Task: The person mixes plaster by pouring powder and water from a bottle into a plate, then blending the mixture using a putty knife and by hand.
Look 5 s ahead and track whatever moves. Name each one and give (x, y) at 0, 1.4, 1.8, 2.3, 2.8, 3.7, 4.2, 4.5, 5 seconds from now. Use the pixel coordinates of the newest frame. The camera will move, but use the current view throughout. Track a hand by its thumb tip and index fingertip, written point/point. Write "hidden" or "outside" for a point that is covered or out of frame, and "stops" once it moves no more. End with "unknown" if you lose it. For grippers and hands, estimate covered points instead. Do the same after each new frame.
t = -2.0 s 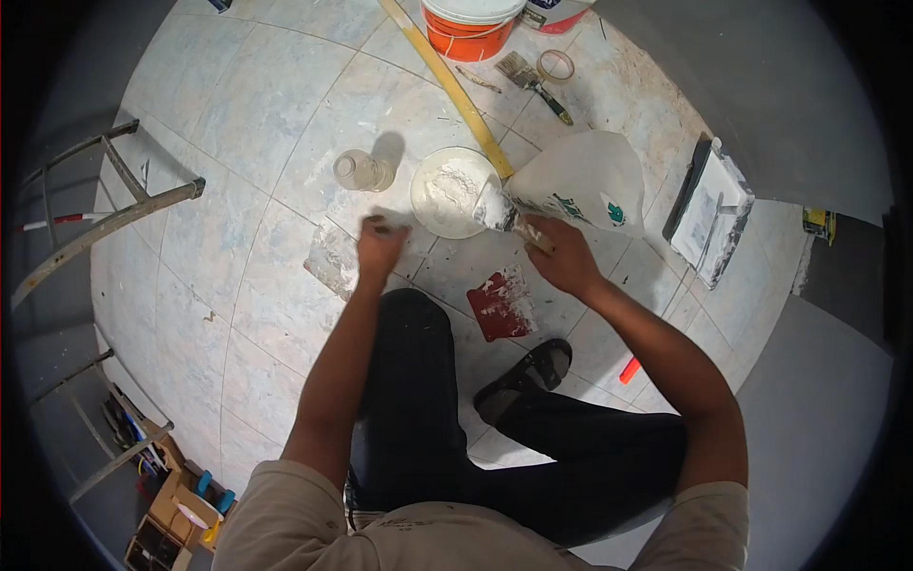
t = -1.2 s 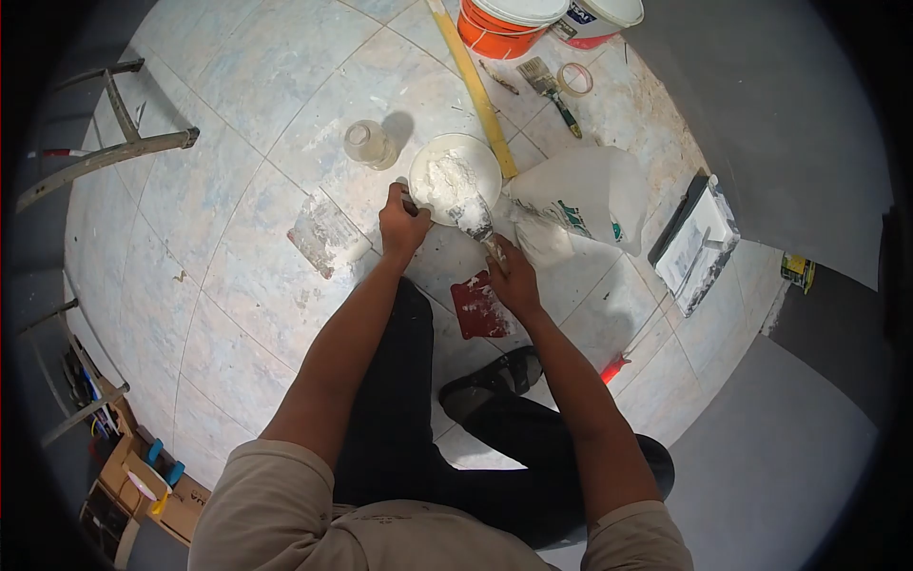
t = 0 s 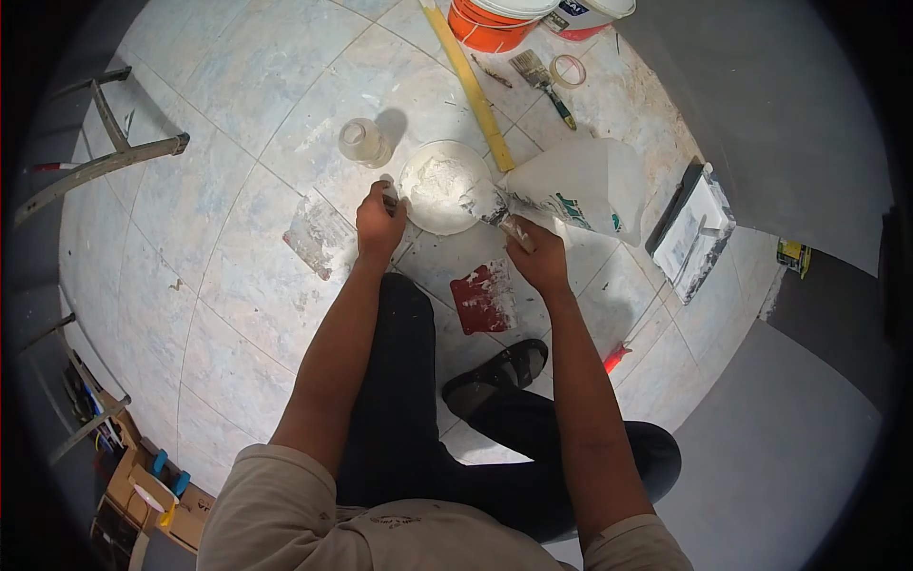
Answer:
metal putty knife: (498, 214) (484, 202) (456, 199) (498, 214) (497, 202) (485, 192) (485, 188) (479, 181) (480, 164)
left hand: (402, 206)/(388, 184) (386, 194)/(396, 170) (390, 196)/(392, 175) (388, 188)/(387, 175) stops
right hand: (509, 241)/(515, 219) (500, 221)/(497, 198) (476, 210)/(464, 194) (513, 234)/(516, 214) (508, 220)/(511, 201) (507, 207)/(503, 189) (511, 202)/(505, 188) (502, 184)/(506, 184) (514, 160)/(497, 154)

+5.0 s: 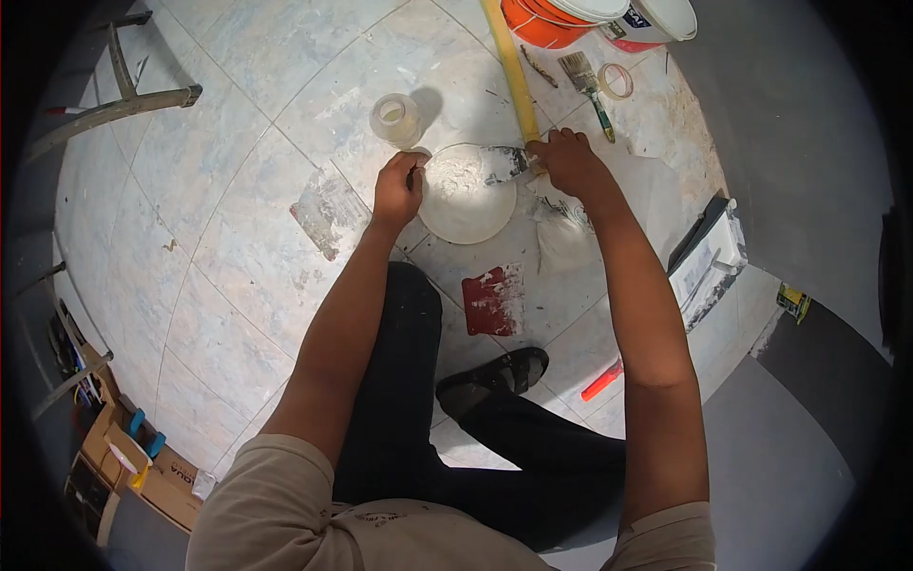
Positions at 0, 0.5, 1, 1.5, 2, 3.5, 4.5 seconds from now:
metal putty knife: (515, 163) (500, 147) (464, 190) (527, 238) (500, 255) (474, 252) (465, 249)
left hand: (420, 169)/(424, 159) (423, 171)/(430, 160) (425, 170)/(429, 159) (417, 189)/(418, 175) (417, 194)/(418, 177) (439, 208)/(436, 206) (439, 194)/(438, 194)
right hand: (551, 165)/(535, 155) (530, 137)/(513, 135) (492, 225)/(493, 212) (539, 252)/(541, 236) (508, 270)/(506, 257) (477, 270)/(480, 261) (462, 267)/(464, 269)

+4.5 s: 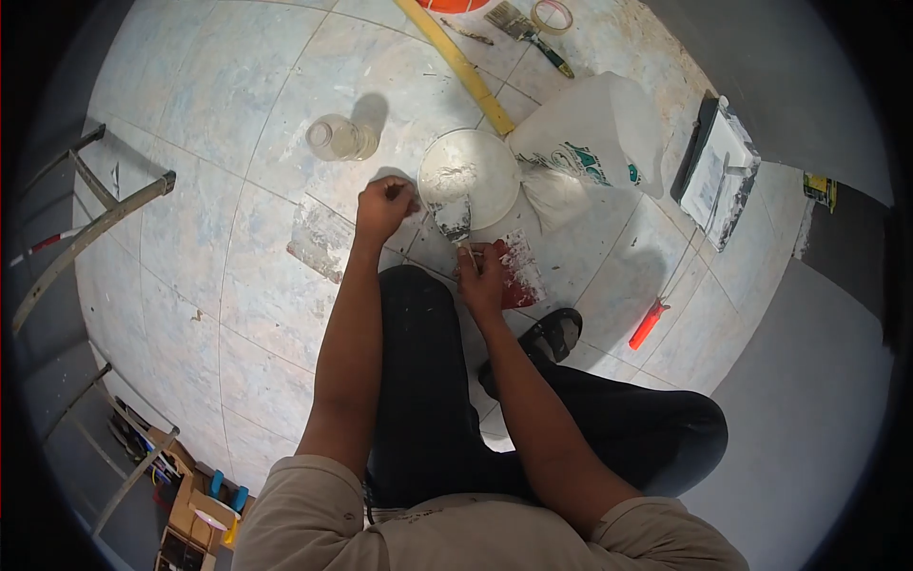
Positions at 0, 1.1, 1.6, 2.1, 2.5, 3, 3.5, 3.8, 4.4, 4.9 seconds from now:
metal putty knife: (458, 233) (469, 241) (462, 234) (477, 201) (478, 192) (480, 208) (487, 216) (493, 223) (483, 189) (488, 198)
left hand: (411, 189)/(411, 190) (415, 197)/(413, 200) (422, 205)/(420, 209) (420, 203)/(419, 208) (421, 202)/(418, 208) (421, 203)/(418, 207) (422, 199)/(416, 205) (424, 198)/(416, 202) (410, 185)/(402, 182) (406, 181)/(403, 183)
right hand: (460, 251)/(464, 252) (475, 260)/(478, 256) (464, 254)/(468, 255) (486, 224)/(480, 235) (487, 214)/(499, 217) (490, 222)/(494, 230) (501, 231)/(502, 241) (507, 232)/(513, 238) (496, 202)/(499, 212) (501, 204)/(515, 210)

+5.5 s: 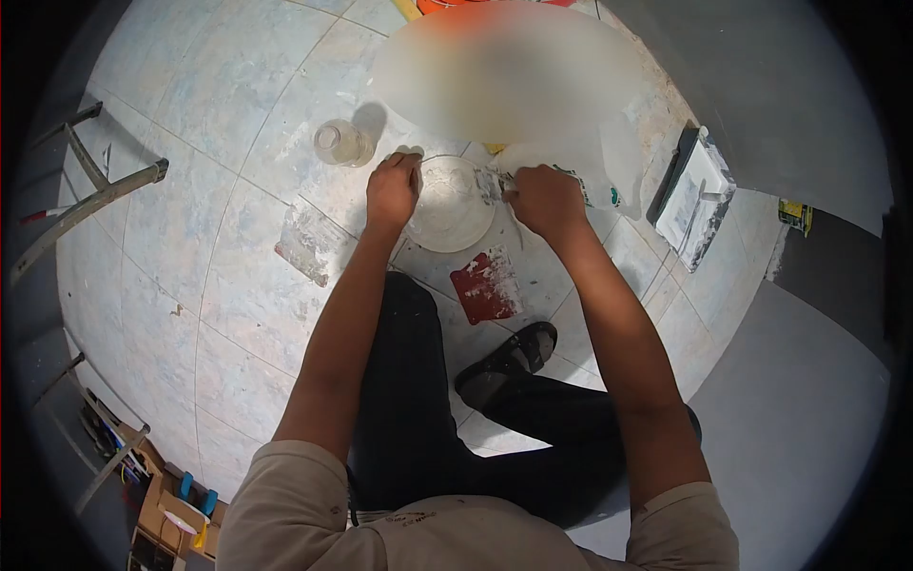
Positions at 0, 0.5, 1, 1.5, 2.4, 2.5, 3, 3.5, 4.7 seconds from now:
metal putty knife: (498, 186) hidden hidden hidden (443, 189) (438, 205) (440, 197) (443, 188) (456, 189)
left hand: (413, 169)/(419, 155) (424, 237)/(391, 204) (443, 255)/(389, 200) (435, 242)/(392, 201) (440, 246)/(391, 200) (435, 243)/(391, 200) (443, 240)/(391, 199) (439, 240)/(392, 197) (447, 252)/(393, 198)
right hand: (511, 198)/(523, 197) (457, 192)/(460, 197) (454, 221)/(462, 221) (442, 211)/(444, 210) (450, 213)/(453, 214) (441, 234)/(444, 234) (441, 203)/(445, 205) (453, 211)/(459, 209) (473, 206)/(479, 194)

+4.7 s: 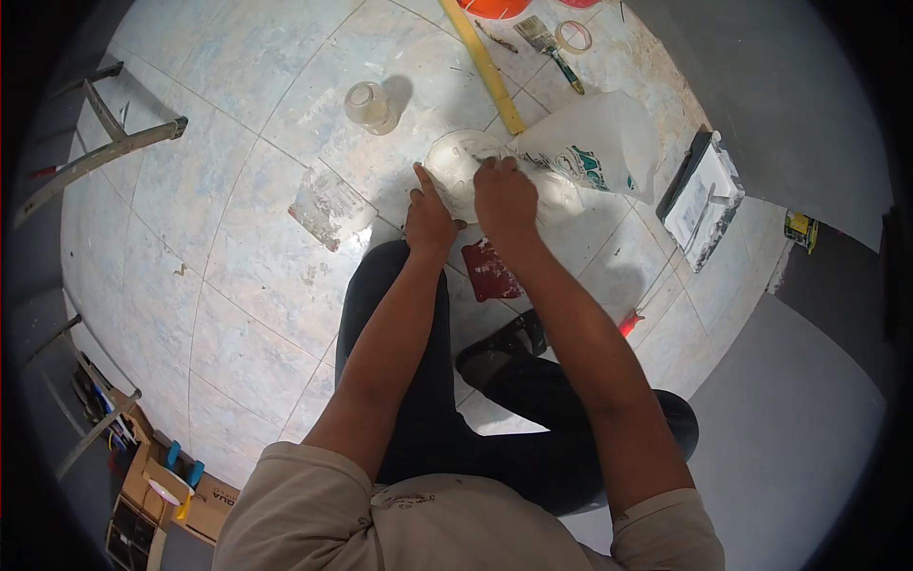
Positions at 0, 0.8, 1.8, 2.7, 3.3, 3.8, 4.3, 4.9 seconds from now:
metal putty knife: (476, 161) hidden (481, 196) (492, 176) (482, 197) (479, 214) (484, 185) (479, 213)
right hand: (492, 179)/(498, 167) (480, 166)/(483, 171) (473, 254)/(488, 205) (492, 215)/(498, 180) (470, 229)/(484, 207) (471, 250)/(482, 221) (474, 213)/(484, 197) (468, 249)/(481, 217)

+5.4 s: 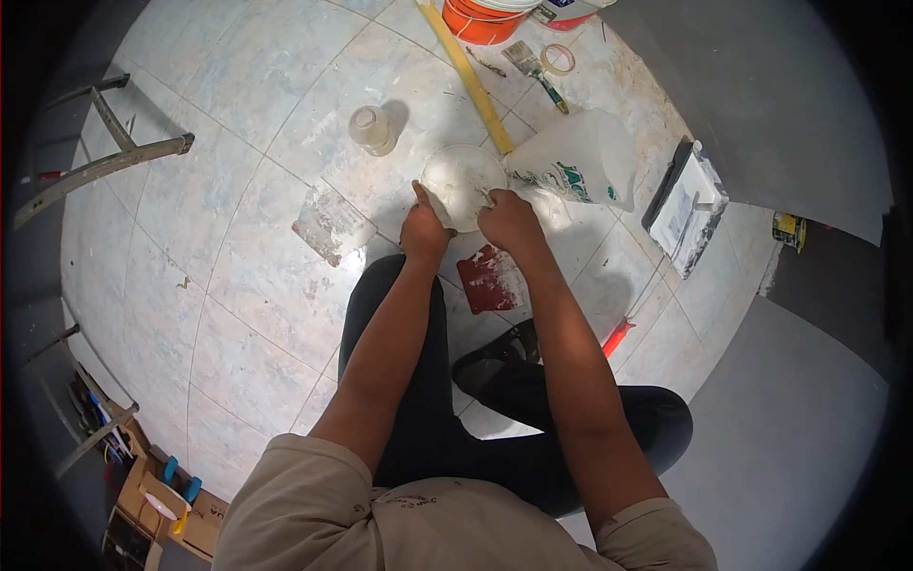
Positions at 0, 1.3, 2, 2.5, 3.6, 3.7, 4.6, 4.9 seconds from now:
metal putty knife: (485, 196) (469, 208) (470, 208) (473, 208) (475, 207) (474, 207) (471, 206) (472, 191)
clear plastic water bottle: (372, 130) (400, 174) (396, 179) (404, 179) (406, 180) (405, 180) (381, 151) (363, 161)
left hand: (454, 231)/(411, 181) (400, 194)/(414, 154) (403, 195)/(425, 163) (407, 196)/(431, 166) (411, 192)/(436, 168) (412, 192)/(437, 169) (414, 162)/(396, 133) (402, 169)/(371, 143)
right hand: (484, 210)/(488, 201) (465, 241)/(467, 227) (464, 242)/(467, 228) (461, 234)/(465, 233) (462, 238)/(466, 230) (462, 237)/(465, 232) (462, 234)/(467, 227) (466, 215)/(466, 214)

